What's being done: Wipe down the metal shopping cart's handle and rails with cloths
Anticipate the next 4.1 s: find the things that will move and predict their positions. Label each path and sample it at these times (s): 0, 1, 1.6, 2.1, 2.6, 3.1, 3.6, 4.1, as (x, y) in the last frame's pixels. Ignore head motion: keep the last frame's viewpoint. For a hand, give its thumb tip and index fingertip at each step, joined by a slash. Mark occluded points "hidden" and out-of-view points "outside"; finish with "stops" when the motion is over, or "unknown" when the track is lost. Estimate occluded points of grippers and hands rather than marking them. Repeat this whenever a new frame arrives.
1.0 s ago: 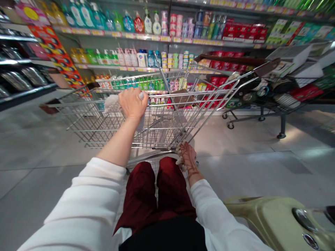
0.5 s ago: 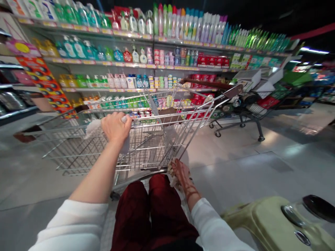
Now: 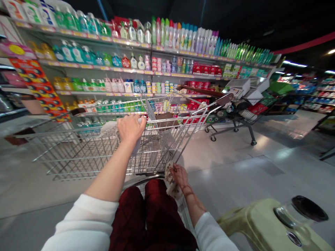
cream polka-dot cloth: (171, 176) (184, 151) (187, 127) (175, 147) (173, 151) (175, 141) (172, 134) (165, 148)
right hand: (171, 168)/(171, 166) (176, 150)/(175, 141) (184, 126)/(186, 116) (168, 147)/(167, 138) (167, 153)/(164, 144) (174, 141)/(170, 132) (162, 138)/(158, 128) (158, 154)/(152, 146)

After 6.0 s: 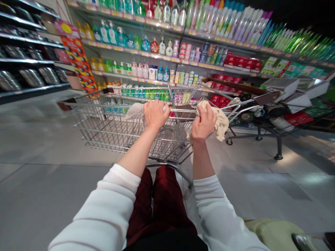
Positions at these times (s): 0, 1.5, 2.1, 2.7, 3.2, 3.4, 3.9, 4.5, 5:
metal shopping cart: (163, 125) (178, 130) (184, 132) (181, 131) stops
grey cloth: (136, 111) (126, 116) (133, 117) stops
cream polka-dot cloth: (214, 119) (232, 129) (239, 129) (210, 136) (204, 147) (212, 128) (193, 142) (189, 143) (185, 129)
left hand: (166, 105)/(165, 107) (155, 109)/(153, 113) (161, 110)/(159, 114) (162, 110)/(160, 114) stops
right hand: (201, 117)/(198, 106) (222, 113)/(221, 116) (229, 120)/(228, 111) (198, 140)/(194, 130) (193, 147)/(187, 142) (200, 130)/(196, 120) (186, 147)/(180, 138) (190, 145)/(187, 133) (181, 134)/(174, 127)

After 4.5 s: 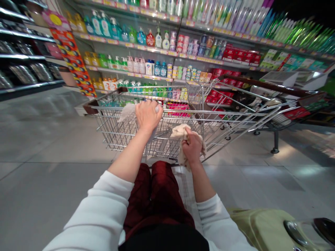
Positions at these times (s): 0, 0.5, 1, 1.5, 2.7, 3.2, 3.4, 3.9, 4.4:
cream polka-dot cloth: (186, 138) (182, 124) (175, 138) (181, 119) (182, 125) (180, 124) (179, 127) (173, 138) (193, 119)
right hand: (187, 140)/(184, 127) (178, 129)/(172, 122) (171, 144)/(165, 141) (174, 126)/(168, 115) (183, 122)/(185, 110) (170, 127)/(166, 119) (171, 132)/(164, 125) (168, 143)/(161, 139) (187, 126)/(183, 115)

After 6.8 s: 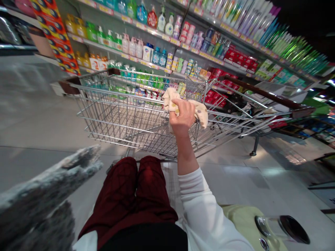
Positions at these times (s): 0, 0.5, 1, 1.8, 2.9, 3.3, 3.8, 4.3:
metal shopping cart: (170, 120) (171, 120) (178, 124) (178, 122) (178, 122) (176, 122) (180, 125) (190, 124)
grey cloth: hidden hidden (81, 94) (81, 93) (81, 92) (81, 92) (97, 97) (133, 99)
cream polka-dot cloth: (183, 106) (184, 107) (185, 110) (163, 123) (144, 130) (185, 109) (167, 118) (182, 122)
right hand: (175, 111)/(171, 101) (175, 112)/(171, 102) (175, 112)/(171, 103) (153, 127)/(146, 122) (138, 137)/(130, 136) (170, 103)/(172, 95) (158, 94)/(162, 98) (172, 100)/(174, 108)

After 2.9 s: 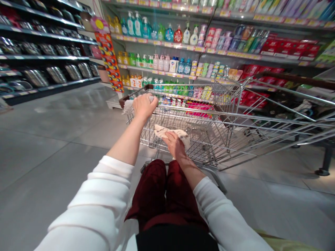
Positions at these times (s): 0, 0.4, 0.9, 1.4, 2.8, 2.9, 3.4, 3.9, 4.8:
metal shopping cart: (207, 128) (205, 127) (209, 130) (222, 129) stops
grey cloth: (129, 107) (130, 107) (139, 109) (165, 108) (171, 134) (171, 134) (160, 128) (158, 114) (150, 109)
cream polka-dot cloth: (173, 135) (216, 115) (196, 124) (212, 127) stops
left hand: (154, 98)/(153, 101) (154, 97)/(153, 102) (165, 98)/(164, 104) (178, 116)/(180, 105) (176, 144)/(182, 135) (176, 144)/(182, 136) (169, 137)/(175, 127) (167, 126)/(169, 112) (158, 123)/(159, 109)
right hand: (168, 142)/(161, 140) (199, 109)/(201, 101) (187, 102)/(190, 105) (201, 106)/(202, 113) (204, 107)/(204, 110) stops

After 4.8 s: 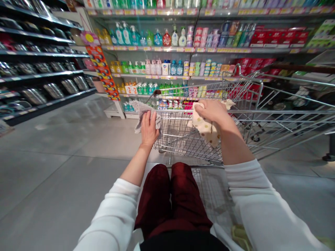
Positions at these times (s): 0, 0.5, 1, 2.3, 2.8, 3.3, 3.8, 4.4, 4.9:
metal shopping cart: (217, 127) (216, 127) (216, 127) (216, 128) (216, 124) (209, 115) (201, 117) stops
grey cloth: (145, 114) (147, 128) (146, 130) (147, 139) (148, 137) (150, 130) (151, 130) (151, 129) (151, 126)
cream polka-dot cloth: (207, 124) (206, 125) (206, 124) (205, 122) (203, 118) (203, 111) (173, 121) (163, 133) (170, 121)
left hand: (155, 128)/(154, 114) (151, 135)/(150, 123) (152, 137)/(149, 126) (149, 145)/(148, 138) (150, 140)/(150, 134) (152, 136)/(153, 131) (153, 132)/(155, 129) (155, 134)/(156, 130) (157, 129)/(155, 128)
right hand: (197, 106)/(198, 109) (196, 106)/(198, 108) (196, 105)/(198, 108) (195, 106)/(196, 107) (192, 103)/(195, 106) (193, 100)/(197, 103) (170, 124)/(166, 121) (162, 138)/(156, 136) (166, 127)/(161, 123)

